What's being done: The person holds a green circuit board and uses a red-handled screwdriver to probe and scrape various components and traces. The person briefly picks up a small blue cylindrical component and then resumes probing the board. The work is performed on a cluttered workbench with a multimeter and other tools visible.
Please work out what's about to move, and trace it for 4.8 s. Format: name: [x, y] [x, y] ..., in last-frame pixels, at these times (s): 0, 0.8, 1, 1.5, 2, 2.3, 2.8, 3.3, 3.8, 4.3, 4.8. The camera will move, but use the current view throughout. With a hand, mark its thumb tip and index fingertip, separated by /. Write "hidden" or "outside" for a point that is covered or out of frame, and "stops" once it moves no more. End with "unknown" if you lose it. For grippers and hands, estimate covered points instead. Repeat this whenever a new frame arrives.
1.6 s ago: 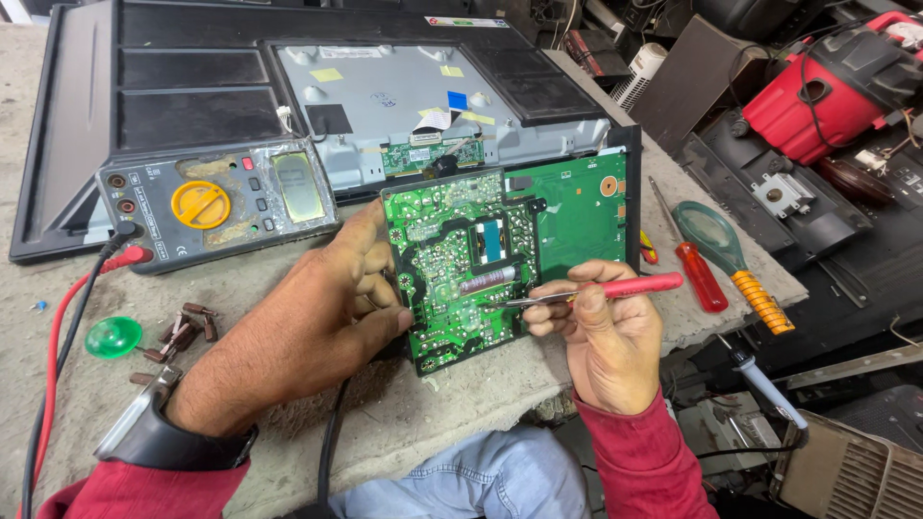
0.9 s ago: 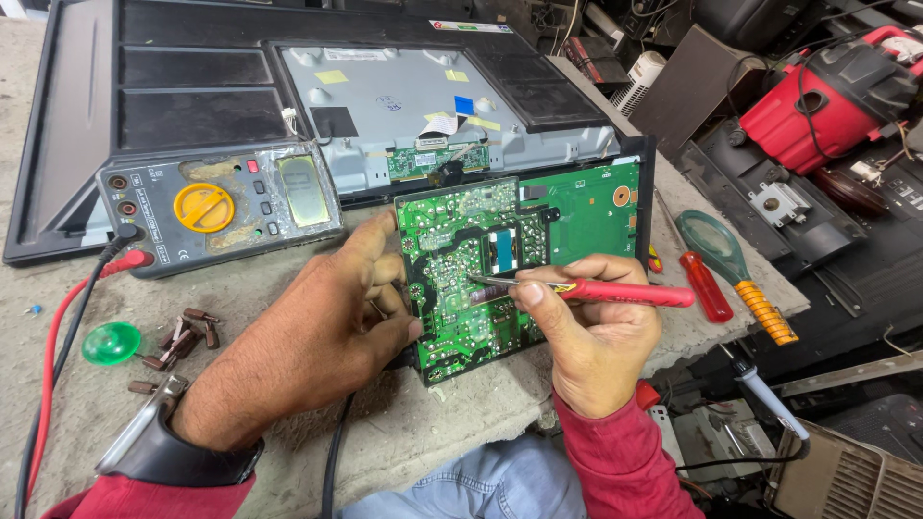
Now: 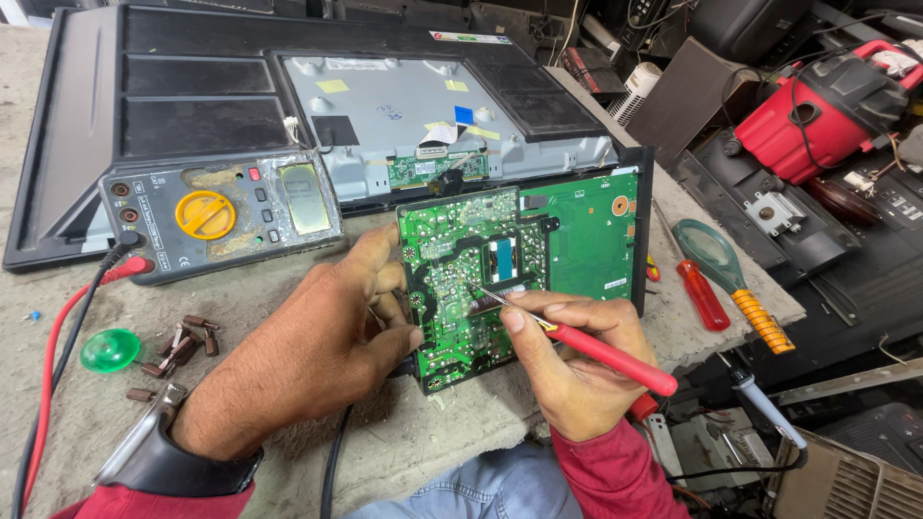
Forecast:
green circuit board: [524, 271] [525, 271] [525, 271] [529, 275] [534, 274] [535, 272] [539, 278] [535, 277] [541, 282] stops
red-handled probing tool: [577, 340] [571, 339] [572, 344] [576, 346] [594, 302] [588, 293] [589, 322] [611, 360] [591, 346] [590, 359] [584, 361]
right hand: [515, 317]/[562, 313] [513, 312]/[556, 311] [514, 318]/[559, 316] [519, 317]/[562, 311] [523, 285]/[564, 277] [515, 277]/[554, 274] [522, 297]/[559, 295] [549, 328]/[589, 330] [533, 315]/[576, 317] [529, 323]/[576, 326] [518, 321]/[562, 327]

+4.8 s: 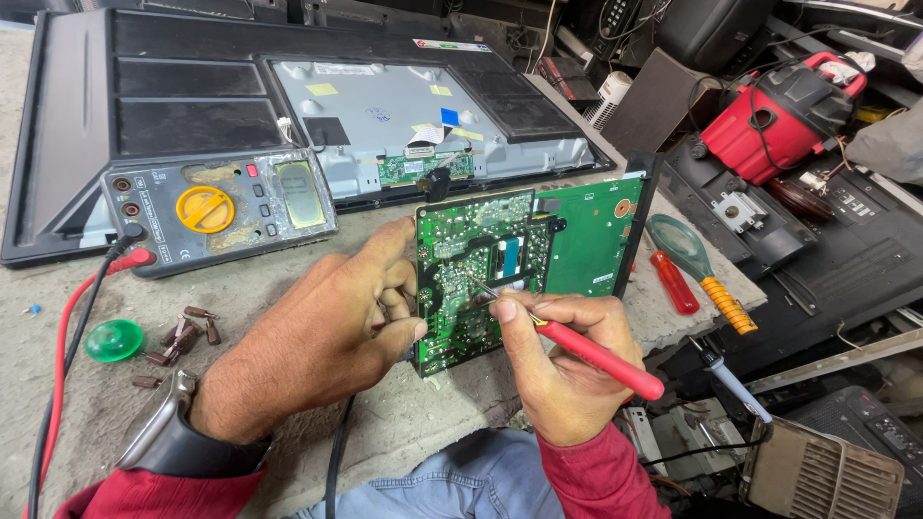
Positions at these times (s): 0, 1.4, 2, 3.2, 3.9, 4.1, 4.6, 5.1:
green circuit board: [529, 270] [526, 268] [526, 267] [514, 265] [513, 265] [513, 266] [515, 265] [507, 267]
red-handled probing tool: [568, 339] [585, 318] [577, 319] [567, 345] [547, 339] [550, 339] [545, 336] [604, 385]
left hand: [415, 330]/[427, 222] [414, 334]/[427, 213] [417, 334]/[426, 224] [411, 328]/[417, 226] [409, 332]/[419, 220] [411, 330]/[419, 222] [412, 330]/[423, 219] [401, 336]/[403, 234]
right hand: [507, 305]/[548, 308] [524, 290]/[569, 289] [513, 291]/[556, 286] [517, 313]/[541, 312] [498, 311]/[517, 311] [497, 309]/[518, 310] [496, 308]/[517, 309] [567, 344]/[591, 353]

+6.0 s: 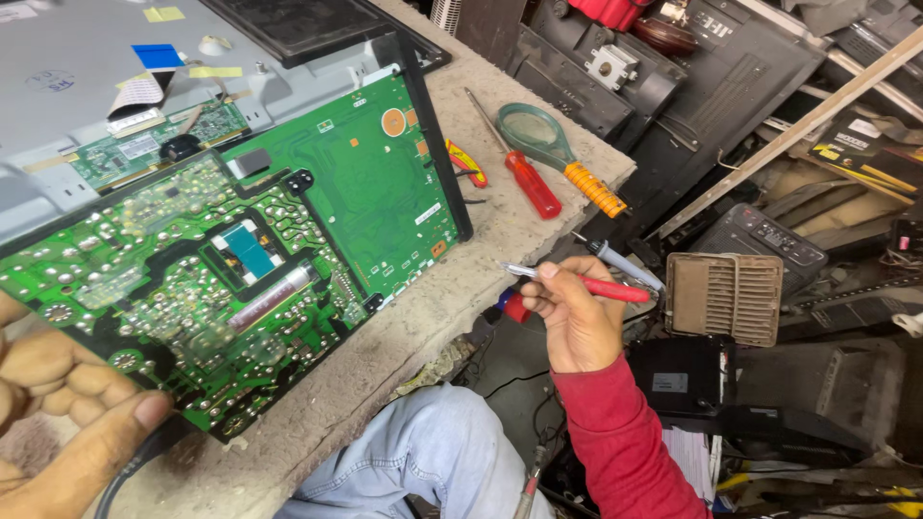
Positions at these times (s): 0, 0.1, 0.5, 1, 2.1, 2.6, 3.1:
green circuit board: [281, 259] [288, 250] [281, 251] [271, 234] [269, 228] [269, 231] [276, 229]
red-handled probing tool: [586, 284] [591, 285] [627, 298] [456, 381] [433, 353] [424, 257] [423, 243]
left hand: [165, 402]/[106, 321] [166, 401]/[105, 307] [167, 379]/[108, 242] [147, 355]/[68, 221] [142, 351]/[50, 217] [148, 351]/[47, 202] [153, 351]/[49, 203]
right hand: [557, 271]/[568, 269] [563, 274]/[573, 270] [586, 280]/[604, 283] [392, 390]/[414, 364] [372, 359]/[393, 339] [395, 278]/[412, 226] [433, 221]/[430, 208]

